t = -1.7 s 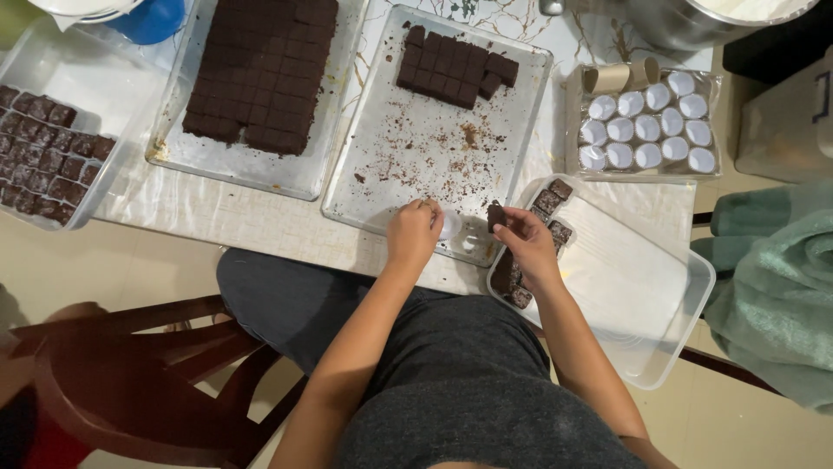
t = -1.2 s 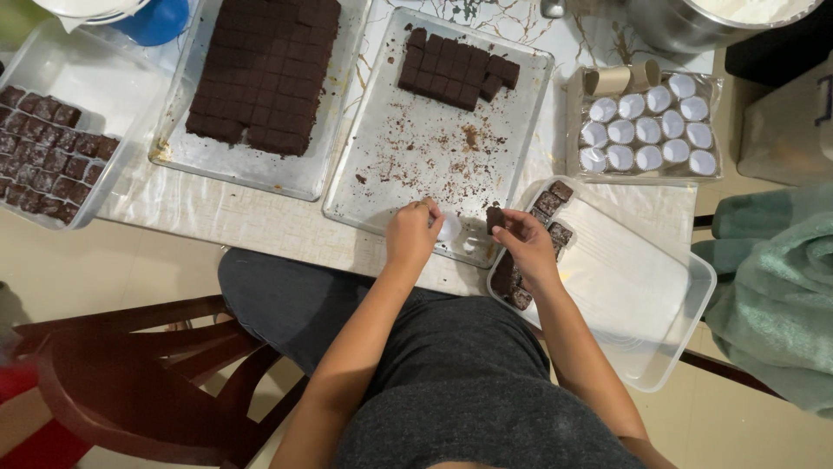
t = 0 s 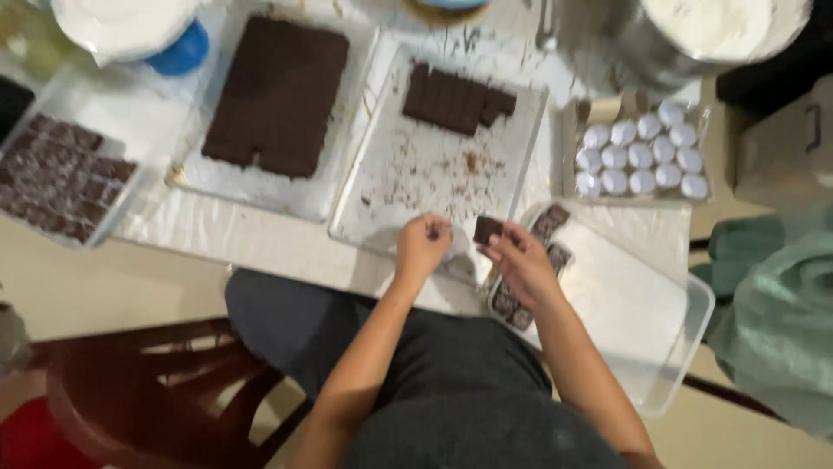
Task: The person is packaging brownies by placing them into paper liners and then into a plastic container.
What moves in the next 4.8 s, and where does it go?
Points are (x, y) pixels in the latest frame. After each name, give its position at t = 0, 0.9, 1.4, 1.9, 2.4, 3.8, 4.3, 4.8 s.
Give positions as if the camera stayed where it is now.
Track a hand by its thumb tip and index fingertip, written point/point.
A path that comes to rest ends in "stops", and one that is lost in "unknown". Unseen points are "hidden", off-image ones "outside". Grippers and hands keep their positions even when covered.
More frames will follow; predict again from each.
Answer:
brownie square: (487, 231) (466, 228) (462, 237) (466, 239) (464, 240) (452, 249) (452, 242) (530, 235)
white paper liner: (448, 240) (452, 236) (452, 243) (455, 244) (454, 247) (443, 253) (492, 246) (536, 241)
left hand: (448, 232)/(445, 226) (449, 233)/(455, 220) (447, 219)/(460, 228) (447, 224)/(460, 223) (449, 226)/(464, 226) (444, 230)/(462, 236) (444, 225)/(448, 233) (441, 220)/(439, 213)
right hand: (497, 239)/(493, 224) (469, 241)/(474, 218) (466, 249)/(467, 224) (471, 254)/(468, 227) (470, 253)/(465, 231) (462, 262)/(456, 244) (442, 253)/(447, 223) (525, 242)/(530, 224)

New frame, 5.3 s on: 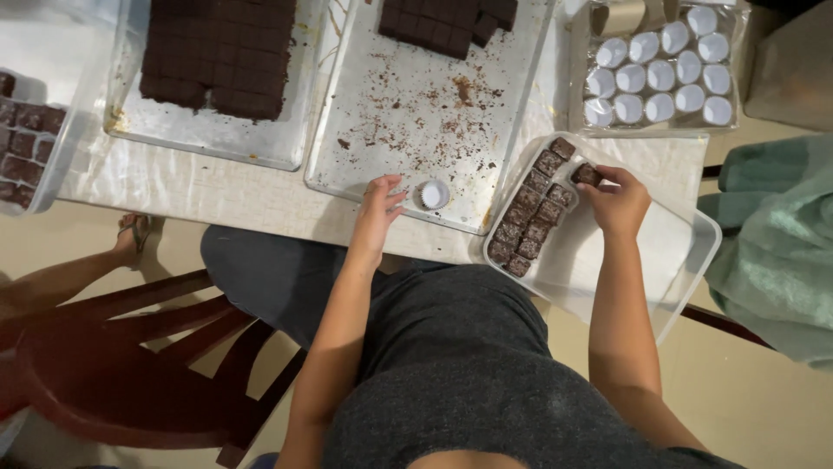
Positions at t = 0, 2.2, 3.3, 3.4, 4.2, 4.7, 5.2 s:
brownie square: (586, 176) hidden (574, 159) (574, 158) (573, 167) stops
left hand: (380, 182)/(397, 178) (367, 172)/(376, 168) (383, 176)/(399, 174) (385, 177)/(401, 174) (390, 179)/(407, 179) (390, 189)/(407, 187) (398, 184)/(413, 183)
right hand: (580, 186)/(597, 170) (597, 164)/(598, 149) (583, 163)/(578, 148) (582, 163)/(577, 148) (584, 163)/(601, 149) (587, 197)/(578, 193) (575, 197)/(584, 184)

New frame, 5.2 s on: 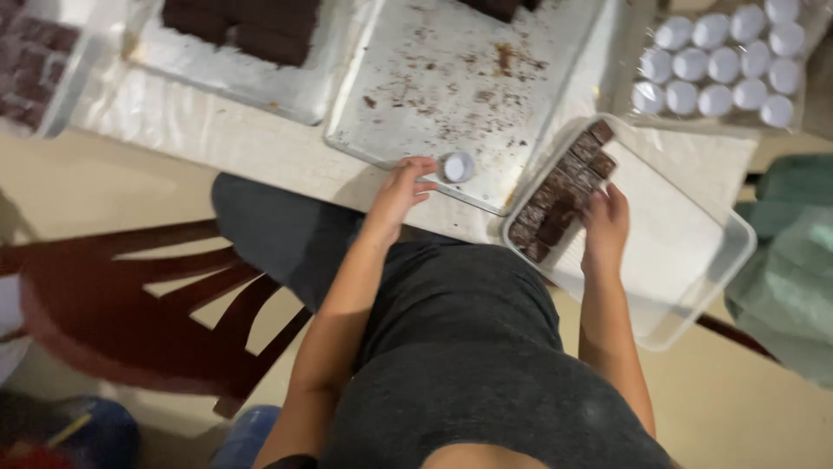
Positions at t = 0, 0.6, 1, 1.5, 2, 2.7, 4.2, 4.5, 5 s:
stack of white paper liners: (456, 167) (456, 167) (456, 167) (456, 167) (456, 167) (462, 174) (461, 183) (465, 181) (471, 181)
left hand: (414, 162)/(429, 163) (415, 162)/(431, 162) (443, 169)/(437, 153) (466, 196)/(463, 144) (457, 195)/(452, 158) (474, 178)/(462, 159) (459, 174)/(454, 169) (458, 172)/(455, 168) (465, 169)/(458, 167)
right hand: (598, 197)/(609, 183) (604, 182)/(628, 161) (612, 180)/(634, 161) (622, 176)/(640, 156) (564, 66)/(565, 45) (525, 76)/(537, 37) (510, 177)/(516, 152) (509, 177)/(515, 153) (491, 179)/(500, 159)

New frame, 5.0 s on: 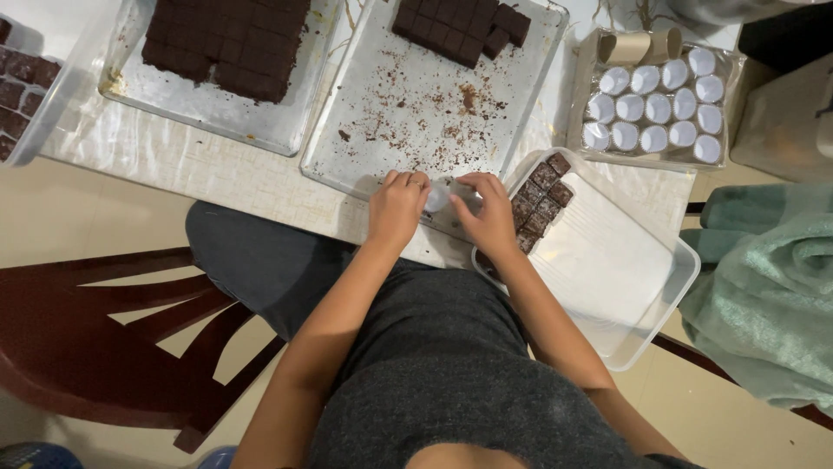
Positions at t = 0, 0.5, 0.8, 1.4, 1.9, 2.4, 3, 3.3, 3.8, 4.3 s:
brownie square: (496, 43) (496, 43) (496, 43) (487, 52) (465, 92) (448, 150) (419, 180) (424, 173) stops
white paper liner: (435, 198) (427, 177) (369, 177) (363, 176) (388, 162) (407, 167) (407, 186) (412, 185) (419, 177) (418, 177)
left hand: (429, 190)/(423, 188) (428, 179)/(426, 166) (372, 171)/(371, 162) (364, 175)/(370, 162) (395, 159)/(401, 148) (417, 168)/(414, 135) (410, 170)/(422, 152) (405, 169)/(421, 149) (411, 169)/(429, 152) (399, 164)/(423, 153)
right hand: (454, 198)/(461, 180) (436, 182)/(441, 166) (454, 146)/(459, 134) (483, 62)/(488, 35) (465, 104)/(472, 77) (449, 171)/(449, 132) (411, 206)/(416, 163) (416, 194)/(431, 161) (419, 189)/(437, 170) (421, 194)/(435, 161)

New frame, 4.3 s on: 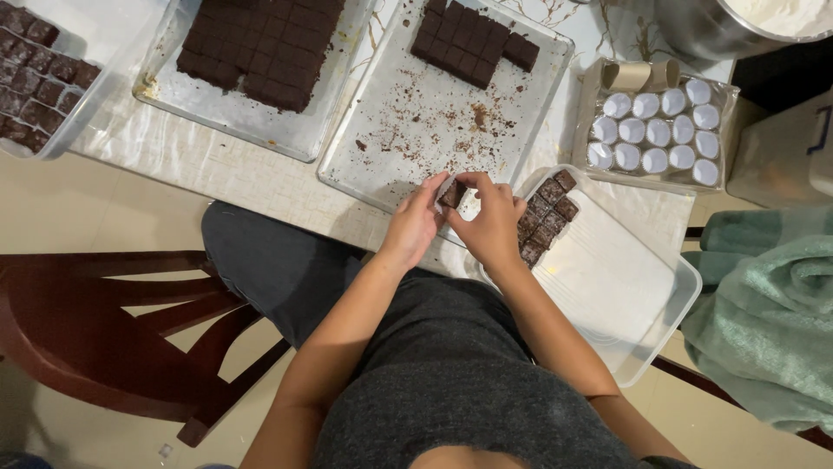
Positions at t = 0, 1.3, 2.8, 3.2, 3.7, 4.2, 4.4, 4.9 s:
brownie square: (453, 194) (443, 217) (573, 200) (573, 201) hidden hidden hidden hidden
white paper liner: (442, 195) (433, 216) hidden hidden hidden hidden hidden hidden
left hand: (425, 183)/(447, 173) (431, 214)/(441, 188) (431, 215)/(440, 198) (432, 215)/(441, 199) (406, 197)/(408, 181) (396, 204)/(391, 187) (402, 212)/(397, 193) (404, 213)/(401, 196)
right hand: (446, 212)/(461, 181) (447, 237)/(432, 196) (576, 191)/(590, 194) (578, 198)/(590, 197) (589, 177)/(608, 170) (522, 76)/(537, 51) (513, 69)/(531, 34) (505, 57)/(520, 40)

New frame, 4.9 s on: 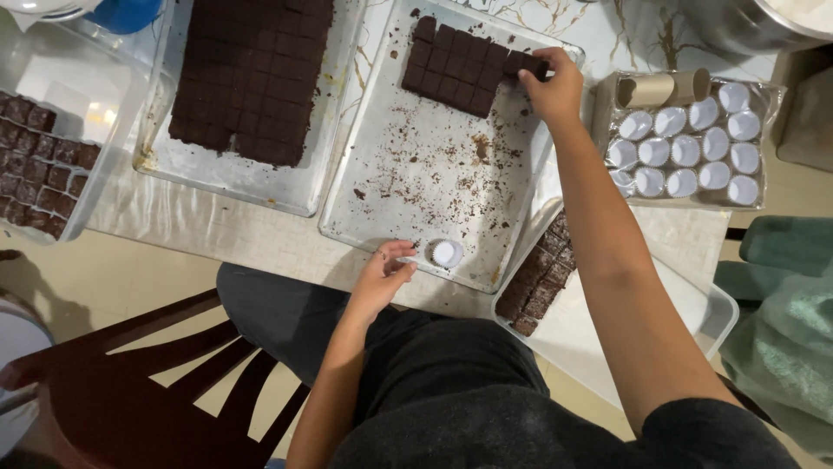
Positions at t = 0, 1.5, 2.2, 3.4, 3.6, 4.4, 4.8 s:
brownie square: (536, 69) (501, 168) (501, 191) (495, 200) (496, 203) (440, 252) (443, 249)
white paper liner: hidden hidden hidden (440, 264) (422, 256) (434, 249) (436, 262)
stack of white paper liners: (445, 254) (450, 250) (448, 258) (446, 272) (445, 277) (445, 277) hidden
left hand: (413, 267)/(410, 247) (453, 255)/(439, 235) (440, 255)/(438, 251) (438, 253)/(434, 252) (427, 252)/(420, 246) (428, 233)/(439, 223) (427, 242)/(445, 225)
right hand: (519, 76)/(536, 55) (489, 182)/(511, 158) (487, 202)/(508, 182) (485, 215)/(504, 187) (486, 214)/(503, 190) (447, 264)/(444, 250) (443, 269)/(448, 246)

